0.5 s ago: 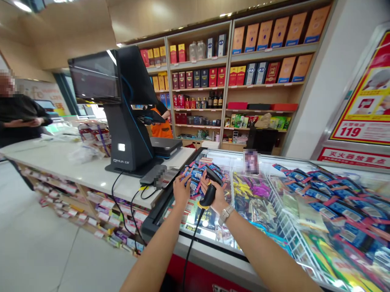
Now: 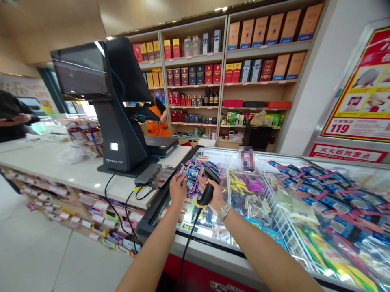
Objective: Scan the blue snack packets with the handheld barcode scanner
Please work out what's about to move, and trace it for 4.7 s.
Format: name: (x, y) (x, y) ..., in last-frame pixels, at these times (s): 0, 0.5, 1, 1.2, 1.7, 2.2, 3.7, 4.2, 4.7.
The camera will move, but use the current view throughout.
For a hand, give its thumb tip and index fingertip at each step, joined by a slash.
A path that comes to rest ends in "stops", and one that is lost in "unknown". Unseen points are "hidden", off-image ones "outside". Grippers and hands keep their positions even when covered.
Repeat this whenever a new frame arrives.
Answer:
black and yellow barcode scanner: (208, 187) (279, 184) (312, 192) (313, 189) (299, 184) (270, 183) (218, 171) (322, 188) (301, 186)
blue snack packet: hidden hidden hidden (288, 176) (270, 172) (241, 173) (205, 165) hidden hidden
left hand: (185, 178)/(187, 173) (237, 170)/(239, 164) (286, 175)/(287, 171) (288, 176)/(285, 176) (267, 171)/(263, 170) (240, 171)/(236, 174) (204, 163)/(205, 159) (278, 179)/(281, 173) (302, 183)/(298, 183)
right hand: (207, 180)/(206, 179) (277, 177)/(277, 175) (311, 182)/(311, 183) (310, 180)/(311, 183) (295, 175)/(295, 178) (262, 187)/(268, 193) (219, 163)/(217, 163) (322, 180)/(321, 180) unknown

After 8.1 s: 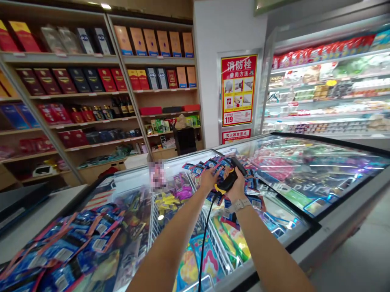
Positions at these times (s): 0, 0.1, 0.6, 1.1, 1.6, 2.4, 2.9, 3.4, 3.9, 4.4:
black and yellow barcode scanner: (232, 175) (233, 176) (220, 179) (175, 208) (165, 218) (114, 243) (141, 225) (253, 183) (253, 185) (202, 190)
blue snack packet: (218, 170) (221, 167) (206, 173) (147, 209) (146, 210) (78, 237) hidden hidden hidden hidden
left hand: (217, 174)/(217, 169) (222, 172)/(220, 168) (206, 169)/(202, 171) (148, 206)/(144, 213) (145, 211)/(142, 217) (85, 239)/(91, 225) (112, 222)/(115, 209) (222, 180)/(223, 175) unknown
right hand: (235, 168)/(231, 169) (235, 168)/(232, 170) (219, 172)/(218, 172) (167, 202)/(167, 203) (159, 225)/(168, 233) (117, 224)/(109, 231) (142, 209)/(139, 213) (255, 174)/(251, 176) (253, 175)/(250, 179) (198, 176)/(197, 178)

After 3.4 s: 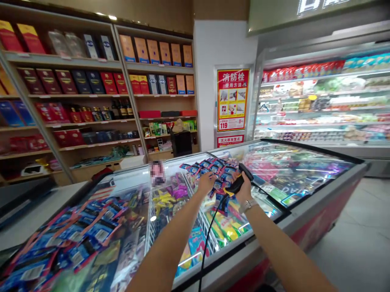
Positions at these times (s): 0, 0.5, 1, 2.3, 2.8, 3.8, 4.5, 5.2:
black and yellow barcode scanner: (239, 179) (240, 181) (197, 183) (151, 208) (119, 216) (221, 175) (222, 176) (167, 197)
blue snack packet: hidden hidden (185, 184) (132, 203) (93, 218) hidden hidden hidden
blue snack packet: hidden hidden hidden hidden hidden hidden (203, 173) (149, 197)
right hand: (241, 172)/(238, 174) (240, 172)/(238, 176) (194, 171)/(193, 173) (145, 198)/(145, 202) (119, 205)/(114, 208) (225, 167)/(218, 168) (225, 168)/(219, 170) (158, 202)/(165, 210)

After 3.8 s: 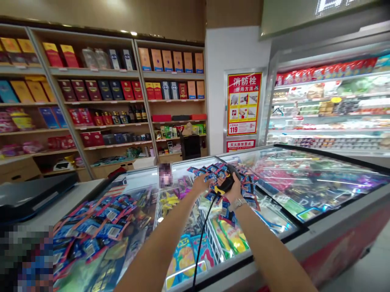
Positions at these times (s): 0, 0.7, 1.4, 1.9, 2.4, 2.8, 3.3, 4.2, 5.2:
black and yellow barcode scanner: (229, 180) (230, 182) (173, 199) (171, 205) (170, 205) (125, 205) (121, 212) (221, 178) (203, 183)
blue snack packet: hidden (210, 177) (156, 198) (154, 197) (152, 196) (104, 206) (103, 213) hidden hidden
blue snack packet: hidden hidden hidden hidden hidden hidden hidden (210, 169) (181, 178)
left hand: (210, 180)/(210, 174) (213, 177)/(208, 178) (155, 195)/(148, 206) unknown
right hand: (233, 172)/(226, 173) (234, 174)/(227, 175) (164, 203)/(170, 212) (166, 211)/(173, 222) (164, 196)/(164, 200) (127, 193)/(120, 196) (124, 202)/(115, 204) (226, 172)/(218, 172) (206, 173)/(201, 175)

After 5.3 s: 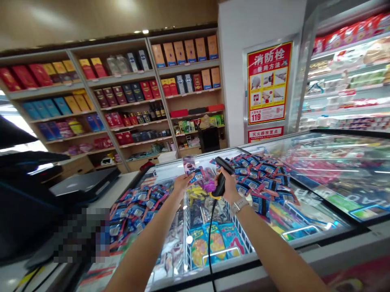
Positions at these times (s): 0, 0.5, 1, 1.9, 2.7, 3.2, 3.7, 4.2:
black and yellow barcode scanner: (221, 177) (199, 195) (200, 198) (161, 205) (248, 183) (272, 185) (238, 175) (204, 191)
blue snack packet: (196, 176) (183, 191) (184, 191) (138, 203) hidden hidden hidden hidden
blue snack packet: hidden hidden hidden hidden hidden (242, 173) (215, 180) (186, 187)
left hand: (196, 172)/(190, 179) (182, 191)/(182, 195) (183, 191)/(183, 196) (148, 204)/(141, 197) (222, 181)/(217, 170) (247, 179)/(242, 177) unknown
right hand: (219, 167)/(218, 172) (196, 203)/(204, 209) (198, 203)/(204, 207) (160, 196)/(156, 200) (247, 173)/(245, 176) (274, 176)/(267, 181) (238, 166)/(235, 169) (200, 194)/(205, 198)

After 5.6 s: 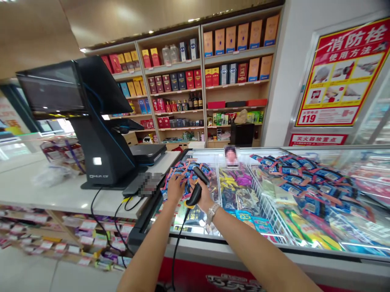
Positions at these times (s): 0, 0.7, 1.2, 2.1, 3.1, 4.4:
black and yellow barcode scanner: (197, 187) (311, 189) (287, 184) (250, 177) (205, 181) hidden
blue snack packet: hidden hidden (273, 173) (230, 170) (192, 167) hidden
left hand: (184, 180)/(187, 176) (278, 179)/(280, 176) (273, 172)/(268, 174) (229, 169)/(225, 174) (187, 172)/(191, 167) unknown
right hand: (197, 177)/(196, 181) (313, 179)/(308, 181) unknown

